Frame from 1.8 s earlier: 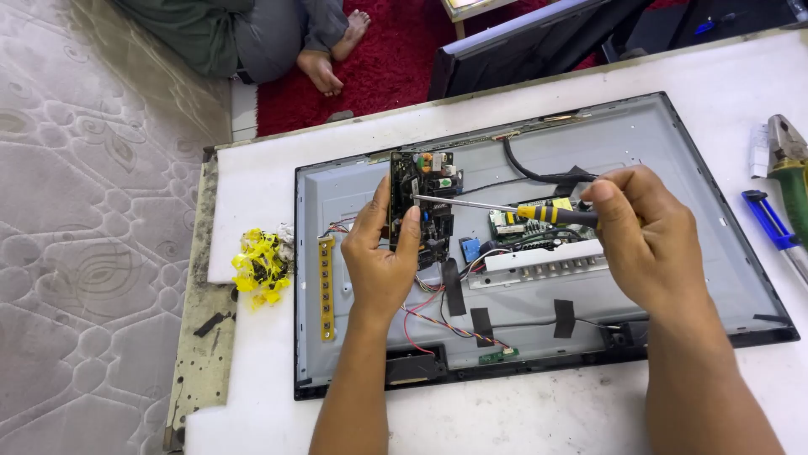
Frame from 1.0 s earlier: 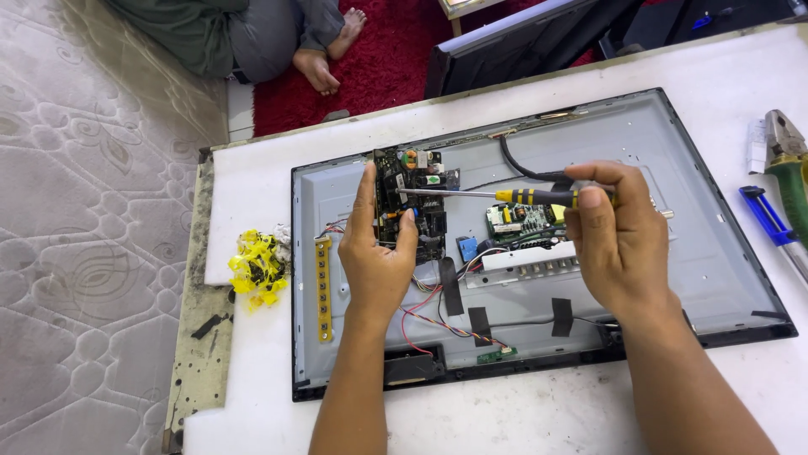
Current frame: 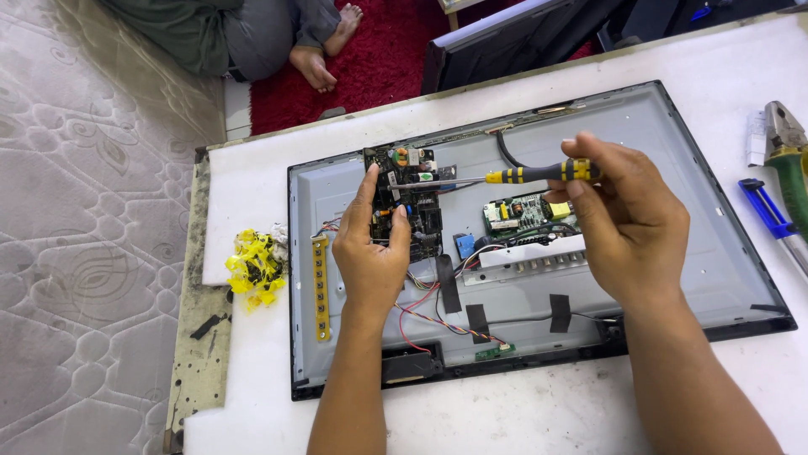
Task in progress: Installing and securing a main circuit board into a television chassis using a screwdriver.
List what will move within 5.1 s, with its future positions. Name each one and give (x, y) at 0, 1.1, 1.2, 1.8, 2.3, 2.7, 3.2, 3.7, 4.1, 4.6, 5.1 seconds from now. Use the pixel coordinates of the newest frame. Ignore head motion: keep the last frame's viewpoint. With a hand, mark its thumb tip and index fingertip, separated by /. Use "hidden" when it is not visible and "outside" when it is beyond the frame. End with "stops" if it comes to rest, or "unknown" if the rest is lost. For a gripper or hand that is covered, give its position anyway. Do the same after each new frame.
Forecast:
black circuit board: (404, 202) (407, 203) (410, 204) (411, 203) (411, 202) (417, 202) (421, 202) (405, 206) (403, 206) (403, 207) (414, 207)
yellow and black screwdriver: (497, 177) (505, 194) (509, 193) (507, 211) (507, 220) (516, 221) (525, 219) (502, 221) (497, 212) (503, 207) (524, 205)
left hand: (399, 211)/(372, 169) (400, 212)/(378, 171) (400, 212)/(381, 172) (398, 213)/(382, 174) (400, 211)/(384, 173) (405, 213)/(392, 176) (411, 214)/(401, 178) (396, 208)/(362, 169) (398, 210)/(386, 178) (387, 215)/(376, 184) (397, 220)/(394, 185)
right hand: (576, 183)/(581, 142) (567, 205)/(551, 180) (565, 204)/(557, 180) (531, 231)/(546, 205) (515, 250)/(538, 220) (523, 235)/(538, 215) (524, 222)/(536, 212) (537, 247)/(549, 206) (551, 214)/(561, 217) (542, 225)/(548, 190) (564, 217)/(567, 206)

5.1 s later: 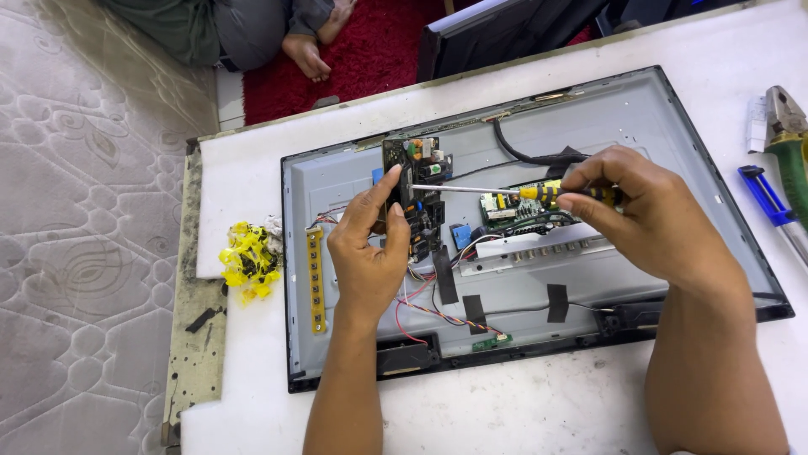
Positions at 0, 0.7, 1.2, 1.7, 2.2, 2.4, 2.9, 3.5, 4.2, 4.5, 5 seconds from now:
black circuit board: (414, 195) (423, 201) (425, 202) (420, 200) (427, 203) (435, 204) (480, 206) (488, 207) (442, 199) (405, 194) (406, 192)
yellow and black screwdriver: (526, 192) (546, 193) (549, 191) (545, 191) (555, 193) (577, 190) (515, 218) (536, 200) (537, 195) (539, 195) (513, 199)
left hand: (397, 209)/(394, 172) (421, 215)/(418, 181) (421, 215)/(421, 181) (416, 213)/(412, 179) (426, 216)/(425, 185) (427, 218)/(432, 189) (458, 228)/(469, 218) (478, 238)/(486, 235) (418, 223)/(428, 192) (379, 213)/(379, 176) (386, 213)/(387, 178)
right hand: (567, 204)/(571, 193) (571, 199)/(556, 182) (570, 208)/(572, 184) (558, 212)/(565, 182) (568, 206)/(563, 189) (594, 211)/(590, 183) (487, 223)/(500, 209) (508, 209)/(506, 219) (540, 222)/(533, 206) (559, 216)/(554, 183) (533, 220)/(526, 192)

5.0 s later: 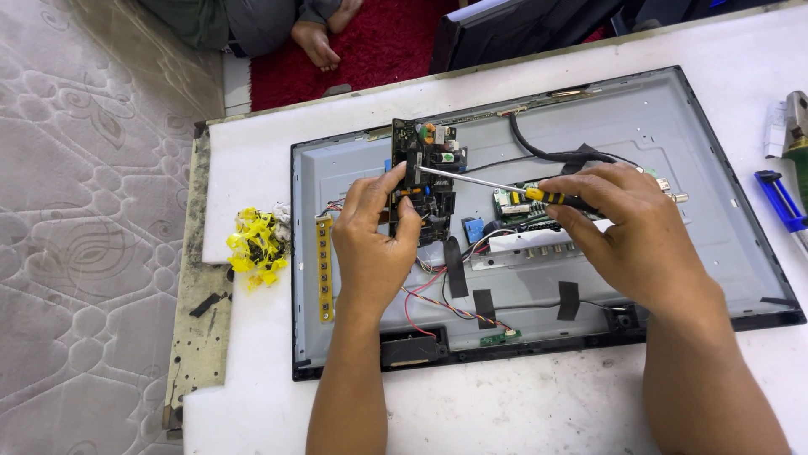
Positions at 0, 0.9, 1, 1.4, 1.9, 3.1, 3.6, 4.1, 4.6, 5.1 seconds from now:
black circuit board: (424, 182) (429, 182) (431, 184) (437, 185) (436, 185) (427, 181) (477, 208) (488, 217) (476, 213) (484, 219)
yellow and black screwdriver: (533, 193) (533, 205) (536, 203) (546, 205) (546, 205) (543, 158) (589, 186) (599, 191) (588, 161) (607, 161)
left hand: (402, 202)/(406, 167) (414, 192)/(407, 168) (416, 192)/(410, 169) (425, 196)/(421, 172) (425, 196)/(421, 173) (415, 189)/(407, 167) (454, 205)/(448, 182) (460, 209)/(456, 187) (452, 205)/(446, 184) (461, 213)/(458, 186)
right hand: (552, 215)/(546, 186) (556, 215)/(540, 202) (559, 216)/(549, 201) (556, 207)/(551, 209) (559, 213)/(555, 188) (638, 141)/(614, 147) (723, 198)/(690, 164) (708, 209)/(745, 173) (690, 163)/(717, 115) (699, 141)/(730, 110)

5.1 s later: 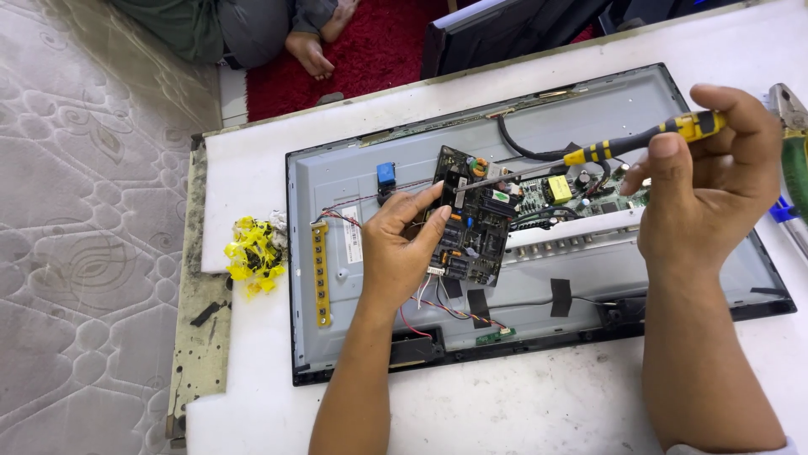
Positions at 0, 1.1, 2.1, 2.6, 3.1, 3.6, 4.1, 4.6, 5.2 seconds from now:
black circuit board: (470, 216) (468, 219) (465, 215) (465, 217) (463, 218) (453, 212) (401, 176) stops
yellow and black screwdriver: (582, 154) (568, 160) (567, 156) (567, 163) (566, 170) (558, 174) (520, 186) (535, 187) (527, 185)
left hand: (447, 211)/(443, 185) (442, 210)/(438, 185) (436, 205)/(433, 184) (439, 209)/(436, 189) (437, 210)/(434, 188) (428, 208)/(423, 185) (396, 195)/(402, 185) (411, 196)/(409, 191) (407, 196)/(410, 179)
right hand: (667, 132)/(696, 100) (638, 134)/(685, 106) (627, 130)/(669, 109) (637, 135)/(666, 119) (674, 145)/(638, 126) (631, 180)/(622, 158) (560, 200)/(543, 182) (563, 204)/(565, 189) (548, 199)/(540, 179)

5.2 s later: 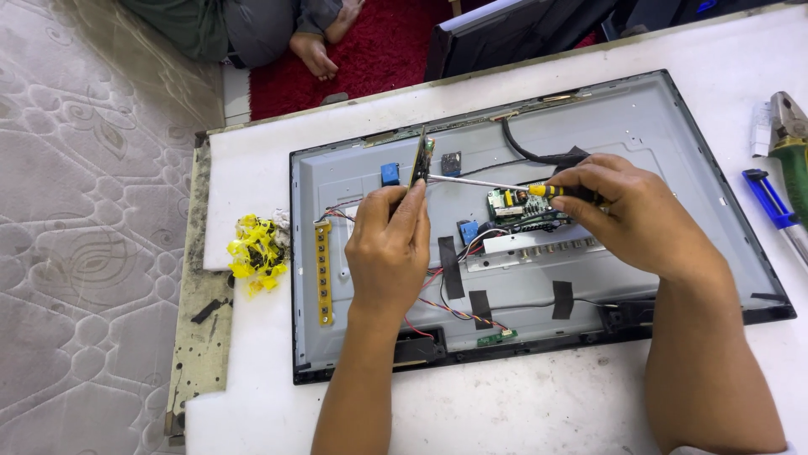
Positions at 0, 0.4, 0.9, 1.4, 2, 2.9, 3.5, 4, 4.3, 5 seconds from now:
black circuit board: (418, 181) (416, 185) (423, 189) (432, 192) (432, 191) (433, 192) (430, 189) (405, 184) (419, 186) (409, 194)
yellow and black screwdriver: (537, 190) (537, 194) (543, 196) (553, 200) (549, 213) (549, 215) (544, 219) (515, 210) (535, 204) (531, 217)
left hand: (418, 198)/(422, 182) (414, 216)/(413, 191) (415, 219)/(425, 193) (418, 220)/(432, 194) (420, 220)/(431, 192) (422, 223)/(429, 191) (412, 219)/(425, 189) (391, 212)/(397, 181) (413, 213)/(414, 183) (414, 210)/(399, 183)
right hand: (558, 205)/(550, 184) (557, 211)/(549, 189) (564, 212)/(556, 190) (573, 215)/(562, 192) (561, 230)/(564, 210) (556, 232)/(533, 198) (556, 227)/(533, 209) (517, 219)/(512, 204) (537, 215)/(530, 199) (535, 235)/(537, 211)

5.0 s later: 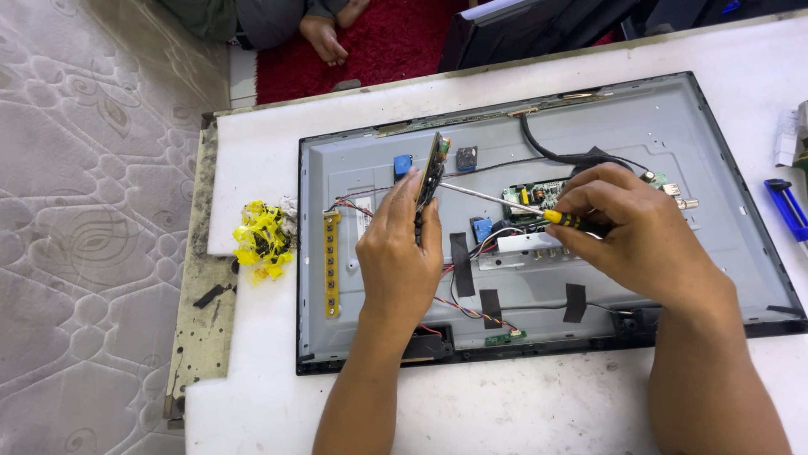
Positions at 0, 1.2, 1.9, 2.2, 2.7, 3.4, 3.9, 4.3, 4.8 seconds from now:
black circuit board: (428, 187) (437, 187) (431, 179) (427, 183) (423, 181) (484, 177) (503, 227) (522, 212) (513, 198)
yellow and black screwdriver: (552, 216) (559, 207) (548, 207) (551, 214) (558, 213) (591, 171) (591, 168) (608, 152) (589, 171)
left hand: (432, 203)/(419, 175) (443, 203)/(426, 179) (427, 204)/(429, 182) (420, 218)/(424, 193) (418, 220)/(424, 185) (417, 199)/(422, 172) (441, 253)/(441, 197) (465, 241)/(470, 206) (469, 231)/(468, 211)
right hand: (555, 235)/(558, 211) (563, 220)/(560, 203) (552, 220)/(553, 204) (552, 231)/(554, 211) (559, 228)/(561, 216) (564, 190)/(540, 168) (574, 184)/(526, 184) (589, 155)/(564, 146) (565, 187)/(560, 180)

